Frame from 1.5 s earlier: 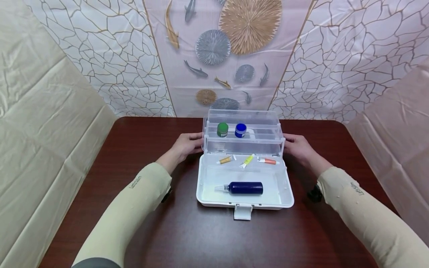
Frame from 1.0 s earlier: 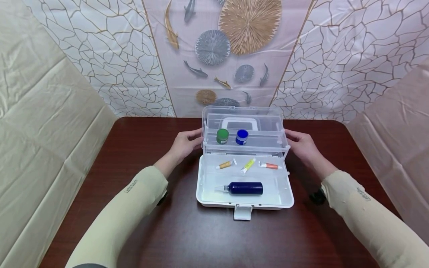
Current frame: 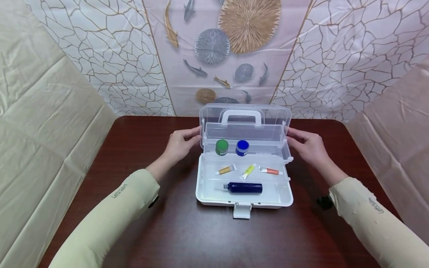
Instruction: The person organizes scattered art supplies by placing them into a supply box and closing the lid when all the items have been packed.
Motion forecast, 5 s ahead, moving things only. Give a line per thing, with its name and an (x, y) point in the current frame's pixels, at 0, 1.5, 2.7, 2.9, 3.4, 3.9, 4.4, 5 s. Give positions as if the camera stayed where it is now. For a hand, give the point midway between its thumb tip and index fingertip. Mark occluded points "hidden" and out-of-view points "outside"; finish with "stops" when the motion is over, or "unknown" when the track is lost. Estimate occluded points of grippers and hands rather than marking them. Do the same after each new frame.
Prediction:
white plastic supply box with clear lid: (245, 159) (245, 161) (247, 172) (247, 173) (247, 175) stops
left hand: (206, 132) (204, 129) (203, 154) (204, 160) (204, 173) (205, 180) (205, 182) (204, 184)
right hand: (288, 132) (297, 131) (301, 156) (301, 162) (296, 176) (292, 184) (289, 187) (289, 187)

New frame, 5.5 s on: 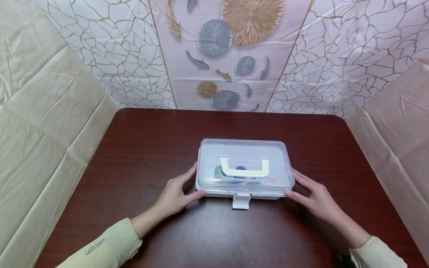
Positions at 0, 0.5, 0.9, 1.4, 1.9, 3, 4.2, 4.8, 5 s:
white plastic supply box with clear lid: (245, 169) (245, 169) (245, 168) (245, 168) (245, 168) (245, 168) (247, 168) (239, 159) (235, 155)
right hand: (289, 180) (291, 181) (301, 184) (295, 202) (266, 208) (257, 203) (289, 182) (281, 173) (277, 167)

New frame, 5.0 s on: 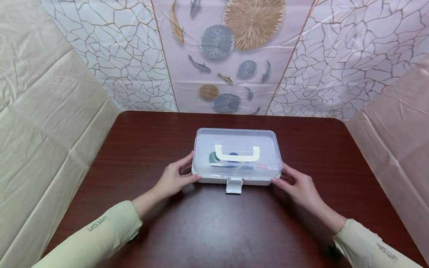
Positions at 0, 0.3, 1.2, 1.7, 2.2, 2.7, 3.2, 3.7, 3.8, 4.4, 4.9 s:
white plastic supply box with clear lid: (237, 157) (233, 151) (231, 147) stops
left hand: (202, 164) (200, 157) (199, 154) stops
right hand: (278, 169) (274, 162) (276, 167) (259, 182) (244, 179) (240, 178) (241, 181) (241, 181) (241, 181) (241, 178) (240, 173)

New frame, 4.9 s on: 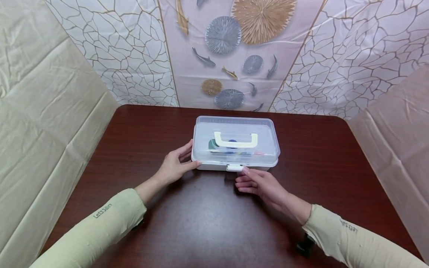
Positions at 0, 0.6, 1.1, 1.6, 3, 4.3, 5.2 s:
left hand: (201, 151) (202, 151) (202, 151) (202, 151) (202, 151) (230, 155) (232, 155)

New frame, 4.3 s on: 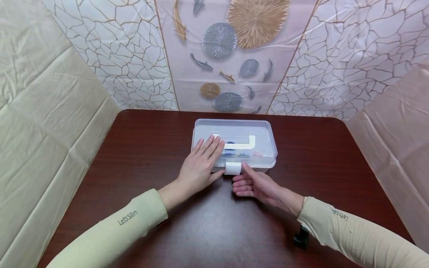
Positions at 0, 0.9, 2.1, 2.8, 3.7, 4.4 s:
right hand: (241, 171) (247, 169) (244, 158) stops

